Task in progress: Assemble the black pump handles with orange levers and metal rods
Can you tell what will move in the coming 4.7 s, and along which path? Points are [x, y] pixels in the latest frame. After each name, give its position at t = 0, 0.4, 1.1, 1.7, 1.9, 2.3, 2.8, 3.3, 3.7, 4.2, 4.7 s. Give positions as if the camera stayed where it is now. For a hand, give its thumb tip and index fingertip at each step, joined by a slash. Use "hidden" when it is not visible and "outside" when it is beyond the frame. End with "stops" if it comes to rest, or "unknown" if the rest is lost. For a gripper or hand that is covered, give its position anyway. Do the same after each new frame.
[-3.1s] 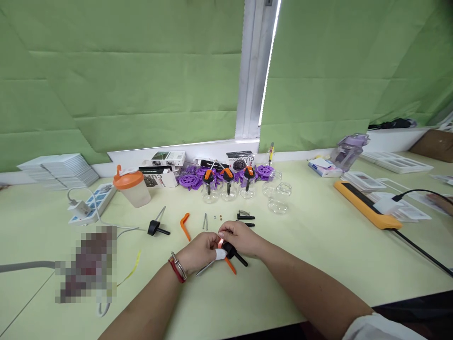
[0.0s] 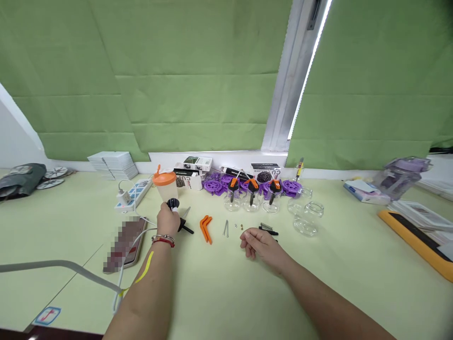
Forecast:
black pump head with orange lever: [234, 184] [234, 184] [234, 184] [222, 181] [223, 196] [230, 227] [226, 226] [224, 226] [225, 225] [220, 219] [209, 213]
clear glass bottle: [232, 201] [232, 201] [232, 201] [230, 195] [237, 229] [227, 267] [221, 261] [219, 261] [218, 261] [213, 254] [209, 246]
small brass nozzle tip: hidden hidden hidden hidden hidden [260, 224] [257, 226] [257, 225] [256, 226] [259, 221] [241, 226]
black pump tube: [232, 196] [232, 196] [232, 205] [232, 216] [232, 221] [227, 258] [222, 255] [220, 253] [219, 253] [214, 246] [208, 236]
left hand: [173, 211]/[172, 205] [177, 215]/[178, 215] [231, 200]/[230, 180] [225, 188]/[224, 173] [225, 200]/[227, 189] [232, 229]/[235, 221] [227, 226]/[231, 219] [226, 226]/[229, 220] [226, 223]/[229, 219] [219, 218]/[221, 213] [208, 213]/[211, 206]
right hand: [245, 232]/[241, 242] [245, 232]/[242, 241] [246, 235]/[251, 248] [248, 232]/[256, 245] [266, 213]/[257, 226] [261, 216]/[265, 235] [256, 221]/[255, 230] [257, 220]/[257, 230] [257, 219]/[258, 230] [258, 222]/[258, 222] [251, 243]/[244, 245]

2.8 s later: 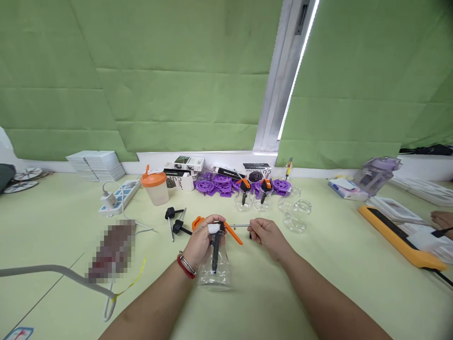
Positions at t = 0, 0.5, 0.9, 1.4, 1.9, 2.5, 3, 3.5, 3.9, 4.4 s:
black pump head with orange lever: [219, 228] [217, 227] [218, 227] [213, 221] [201, 215] [202, 213] [210, 230] [207, 228] [207, 227] [209, 232]
clear glass bottle: [214, 263] [212, 263] [211, 263] [206, 256] [202, 249] [209, 242] [235, 239] [233, 238] [234, 237] [238, 244]
small brass nozzle tip: [249, 226] [249, 225] [248, 226] [251, 220] [234, 226] [231, 226] hidden hidden hidden [235, 224]
black pump tube: [215, 257] [213, 255] [213, 255] [208, 248] [202, 237] [207, 236] [230, 236] [227, 235] [230, 232] [232, 240]
left hand: [220, 227]/[224, 220] [219, 227]/[222, 221] [219, 225]/[222, 220] [212, 219]/[214, 214] [201, 214]/[203, 208] [202, 212]/[202, 206] [211, 216]/[213, 225] [205, 212]/[210, 223] [206, 214]/[211, 225] [211, 214]/[211, 227]
right hand: [249, 221]/[248, 230] [250, 220]/[249, 230] [250, 219]/[250, 230] [250, 222]/[251, 222] [244, 242]/[237, 245] [235, 227]/[235, 229] [241, 231]/[238, 229] [249, 232]/[239, 220] [242, 257]/[241, 221] [253, 266]/[245, 265]

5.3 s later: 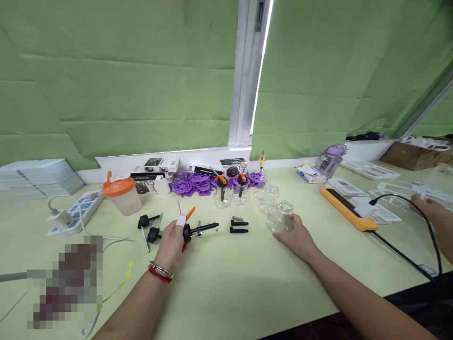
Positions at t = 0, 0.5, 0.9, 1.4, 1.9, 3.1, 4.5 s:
black pump head with orange lever: [186, 231] [192, 234] [207, 228] [204, 241] stops
black pump tube: [208, 227] [218, 229] [226, 230] [221, 242] stops
left hand: [186, 218]/[187, 228] [193, 220]/[196, 228] [194, 233]/[187, 210] [212, 243]/[204, 243] [208, 247]/[206, 253] [209, 246]/[204, 258] [207, 246]/[202, 257]
right hand: [276, 231]/[287, 214] [247, 240]/[243, 224] [230, 233]/[219, 228] [219, 245]/[220, 237] [220, 243]/[218, 234] [218, 243]/[218, 240] [218, 243]/[218, 239]

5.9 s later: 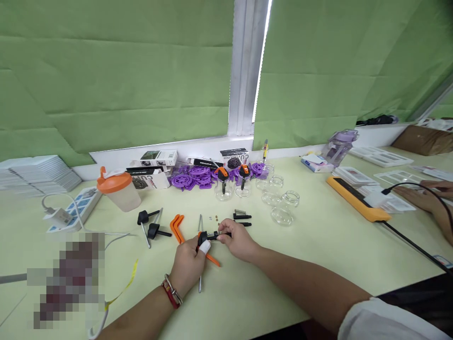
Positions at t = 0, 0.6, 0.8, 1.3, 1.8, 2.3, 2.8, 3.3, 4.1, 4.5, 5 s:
black pump head with orange lever: [203, 238] [203, 238] [202, 239] [203, 238] [202, 238] [204, 239] [203, 238] [203, 239] [198, 244] [201, 244] [197, 247]
left hand: [209, 241]/[205, 252] [209, 241]/[206, 252] [209, 241]/[206, 251] [209, 241]/[205, 252] [209, 241]/[205, 253] [209, 243]/[204, 254] [209, 242]/[204, 253] [209, 241]/[203, 253] [202, 244]/[193, 256] [200, 252]/[199, 244] [195, 255]/[194, 251]
right hand: [219, 237]/[219, 233] [219, 237]/[219, 234] [220, 237]/[218, 233] [220, 237]/[218, 232] [220, 236]/[219, 232] [219, 238]/[218, 235] [219, 238]/[219, 233] [219, 237]/[218, 231] [222, 242]/[222, 241] [222, 247]/[224, 245] [221, 228]/[204, 225]

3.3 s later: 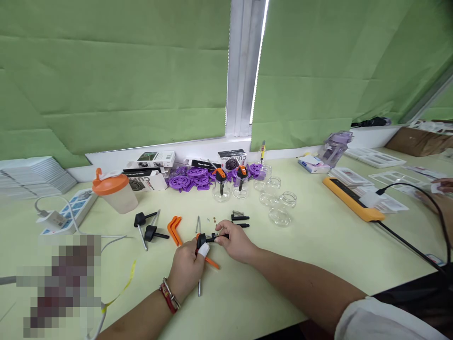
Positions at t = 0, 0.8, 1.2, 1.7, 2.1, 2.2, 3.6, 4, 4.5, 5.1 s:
black pump head with orange lever: [201, 241] [196, 246] [199, 246] [195, 249] [195, 250] [196, 250] [190, 245] stops
black pump tube: [222, 236] [223, 240] [222, 244] [222, 244] [222, 244] [222, 244] [239, 237] [241, 235] [243, 233] [246, 231]
small metal spring: hidden hidden hidden hidden hidden hidden hidden [228, 238] [228, 237] [236, 205]
left hand: [207, 243]/[201, 255] [200, 246]/[191, 258] [198, 254]/[197, 246] [193, 258]/[192, 253] [193, 259]/[192, 254] [193, 259]/[192, 254] [225, 243]/[226, 248] [216, 242]/[218, 247] [221, 239]/[223, 245] [243, 259]/[247, 245]
right hand: [217, 239]/[216, 233] [220, 243]/[220, 243] [220, 248]/[222, 247] [219, 230]/[202, 227] [219, 229]/[208, 227] [219, 226]/[209, 224] [239, 238]/[234, 237] [242, 236]/[238, 235] [229, 244]/[229, 242] [234, 208]/[229, 206]

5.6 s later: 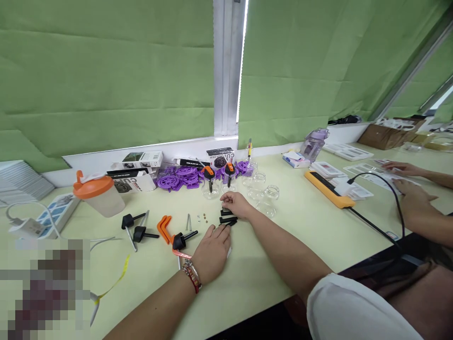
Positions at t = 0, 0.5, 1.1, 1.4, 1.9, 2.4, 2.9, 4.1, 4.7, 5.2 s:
black pump head with orange lever: [179, 242] [179, 242] [179, 242] [185, 244] [190, 238] [190, 234] [193, 235] [193, 237] [194, 245] [176, 251]
left hand: [227, 245]/[233, 236] [228, 243]/[230, 232] [228, 243]/[229, 232] [194, 227]/[191, 234] [184, 247]/[191, 230] [188, 243]/[195, 232] [190, 244]/[202, 233] [194, 245]/[203, 234] [194, 251]/[202, 244] [171, 258]/[183, 250]
right hand: [223, 204]/[220, 201] [227, 199]/[223, 196] [226, 203]/[223, 205] [228, 200]/[224, 200] [204, 221]/[202, 227] [204, 261]/[191, 228] [204, 253]/[192, 236] [204, 250]/[192, 234] [205, 235]/[196, 240] [195, 232]/[191, 241]

